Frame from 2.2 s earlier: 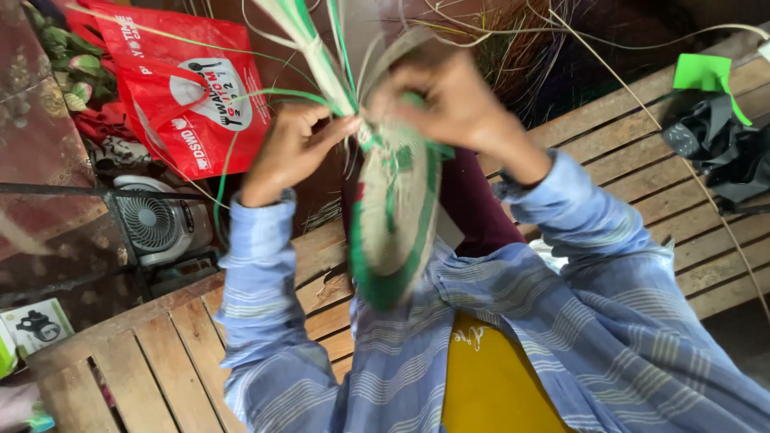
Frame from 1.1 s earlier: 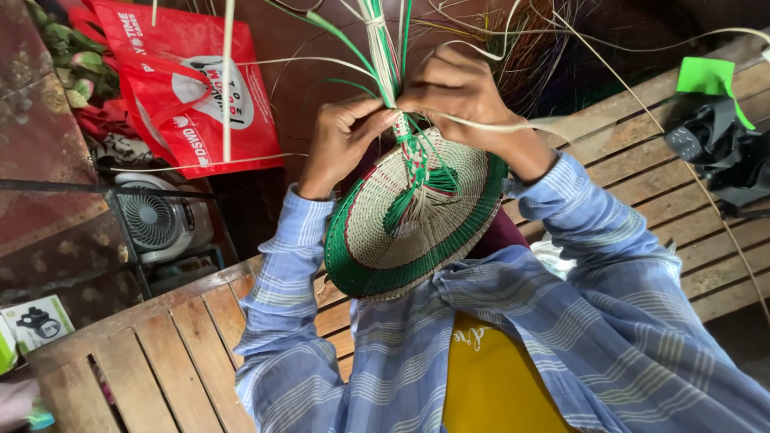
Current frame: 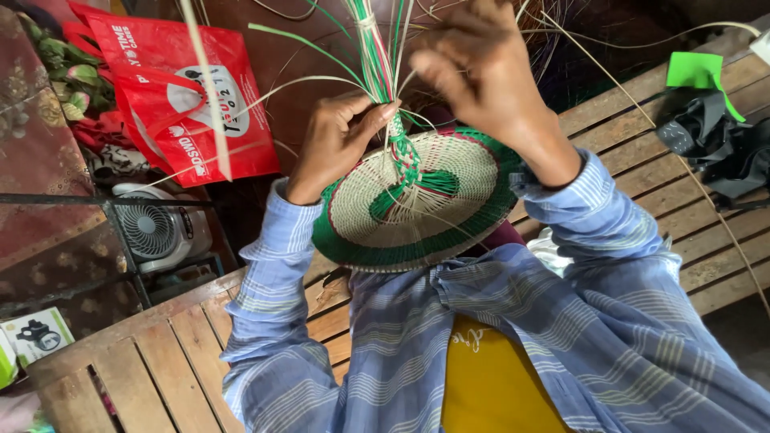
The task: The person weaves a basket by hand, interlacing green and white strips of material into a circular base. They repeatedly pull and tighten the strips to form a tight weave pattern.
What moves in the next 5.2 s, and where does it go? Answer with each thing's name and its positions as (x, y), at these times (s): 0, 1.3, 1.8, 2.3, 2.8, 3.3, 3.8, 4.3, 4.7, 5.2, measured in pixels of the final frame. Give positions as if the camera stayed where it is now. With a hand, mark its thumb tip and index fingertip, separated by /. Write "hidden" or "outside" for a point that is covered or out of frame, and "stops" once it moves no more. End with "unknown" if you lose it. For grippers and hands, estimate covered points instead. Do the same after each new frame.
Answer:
green and white woven disc with strip bundle: (414, 190) (412, 189) (415, 190) (415, 190) (416, 191) (431, 188) (425, 189) (416, 192) (416, 193) (397, 196)
left hand: (390, 110)/(399, 112) (395, 110)/(362, 134) (401, 111)/(370, 134) (398, 105)/(367, 135) (411, 105)/(371, 125) (418, 103)/(409, 118) (401, 112)/(401, 111) (378, 111)/(375, 115) (382, 115)/(375, 98) (339, 104)/(316, 141)
right hand: (411, 61)/(418, 52) (390, 146)/(397, 120) (417, 119)/(423, 133) (428, 85)/(413, 101) (414, 118)/(420, 122) (626, 5)/(531, 71) (397, 80)/(391, 75) (387, 126)/(390, 114) (382, 97)/(364, 95) (369, 147)/(370, 149)

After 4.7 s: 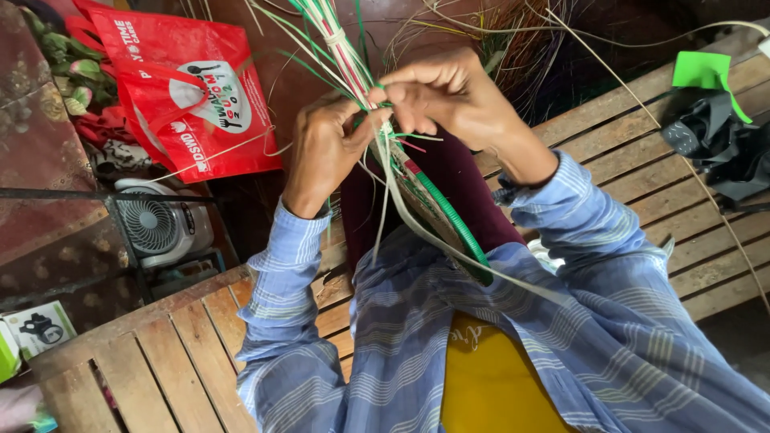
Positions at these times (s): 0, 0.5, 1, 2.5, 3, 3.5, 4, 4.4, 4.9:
green and white woven disc with strip bundle: (421, 192) (402, 195) (393, 199) (422, 201) (422, 197) (424, 197) (430, 190) (448, 168) (433, 161)
left hand: (388, 113)/(381, 96) (345, 101)/(322, 138) (353, 110)/(362, 107) (397, 130)/(395, 139) (397, 111)/(384, 139) (405, 116)/(405, 118) (416, 93)/(380, 121) (446, 96)/(415, 111) (414, 76)/(379, 103)
right hand: (389, 95)/(371, 93) (375, 145)/(376, 147) (379, 109)/(387, 124) (398, 128)/(414, 139) (405, 98)/(406, 31) (428, 86)/(421, 94) (420, 115)/(427, 101) (489, 76)/(464, 95) (477, 109)/(456, 121)

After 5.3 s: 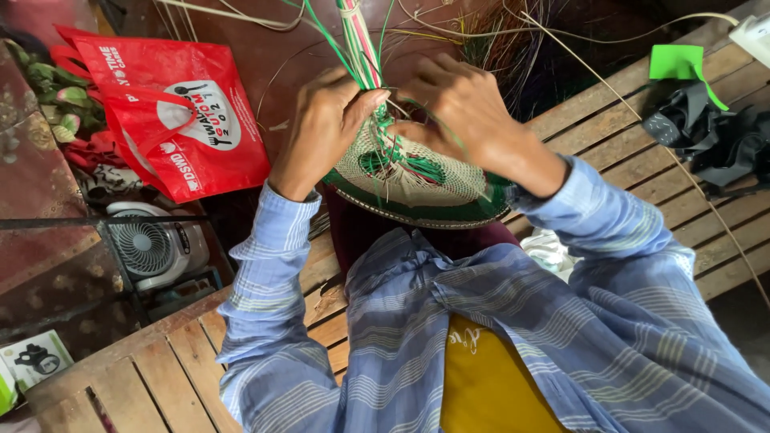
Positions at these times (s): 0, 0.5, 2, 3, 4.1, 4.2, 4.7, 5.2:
green and white woven disc with strip bundle: (403, 164) (406, 176) (399, 193) (383, 208) (380, 208) (381, 205) (381, 201) (372, 209)
left hand: (386, 93)/(374, 101) (369, 101)/(373, 103) (354, 116)/(355, 121) (353, 113)/(350, 128) (355, 109)/(354, 117) (356, 112)/(351, 124) (353, 112)/(362, 106) (362, 101)/(339, 126)
right hand: (388, 134)/(407, 101) (383, 110)/(398, 96) (373, 109)/(368, 124) (365, 125)/(359, 112) (373, 134)/(382, 127) (375, 123)/(380, 133) (386, 34)/(373, 62) (361, 201)/(355, 191)

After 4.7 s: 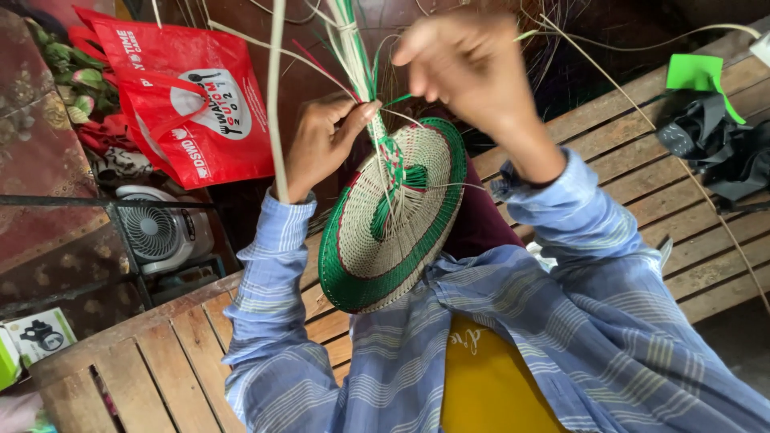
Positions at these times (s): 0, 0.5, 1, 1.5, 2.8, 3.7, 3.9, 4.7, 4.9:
green and white woven disc with strip bundle: (395, 202) (385, 210) (400, 195) (422, 167) (410, 169) (387, 197) (389, 197) (387, 202) (384, 202)
left hand: (371, 111)/(380, 106) (381, 101)/(356, 125) (392, 102)/(370, 125) (396, 82)/(408, 74) (359, 94)/(366, 79) (337, 118)/(350, 115) (342, 120)/(349, 117) (338, 119)/(333, 122) (333, 135)/(336, 130)
right hand: (414, 35)/(397, 63) (376, 202)/(370, 192) (429, 58)/(431, 99) (414, 45)/(421, 62) (376, 124)/(378, 101) (359, 82)/(357, 102) (346, 96)/(337, 108) (387, 112)/(316, 110) (343, 140)/(340, 124)

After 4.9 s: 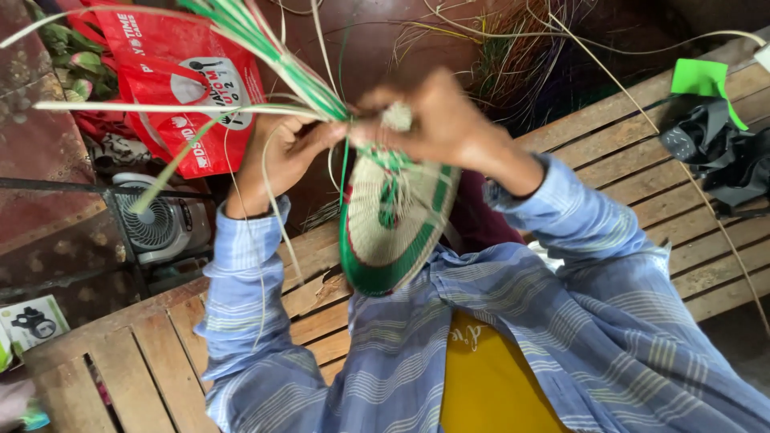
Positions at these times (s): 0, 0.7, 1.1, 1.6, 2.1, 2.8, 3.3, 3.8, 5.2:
green and white woven disc with strip bundle: (392, 198) (420, 192) (424, 193) (421, 189) (424, 187) (413, 189) (421, 186) (422, 184) (423, 180)
left hand: (343, 128)/(345, 123) (396, 114)/(378, 133) (401, 112)/(376, 136) (395, 108)/(390, 120) (402, 103)/(366, 137) (389, 88)/(353, 125) (397, 97)/(392, 105) (403, 101)/(397, 106) (405, 93)/(379, 118)
right hand: (355, 134)/(351, 117) (403, 119)/(414, 104) (386, 49)/(406, 63) (399, 133)/(405, 118) (424, 58)/(416, 83) (404, 201)/(406, 215) (412, 109)/(416, 96) (406, 91)/(399, 88) unknown

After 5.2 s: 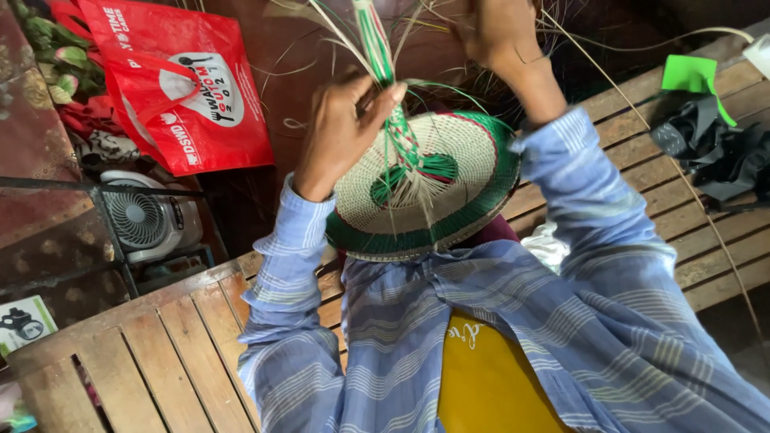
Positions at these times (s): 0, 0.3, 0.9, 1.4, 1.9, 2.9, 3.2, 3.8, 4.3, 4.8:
green and white woven disc with strip bundle: (415, 178) (414, 179) (421, 179) (420, 178) (418, 178) (421, 181) (435, 173) (415, 177) (416, 169) (396, 184)
left hand: (396, 92)/(370, 116) (382, 80)/(353, 113) (398, 80)/(389, 106) (403, 85)/(386, 108) (402, 88)/(396, 96) (409, 90)/(394, 95) (430, 100)/(426, 81) (370, 88)/(346, 112) (374, 103)/(350, 106) (345, 90)/(328, 120)

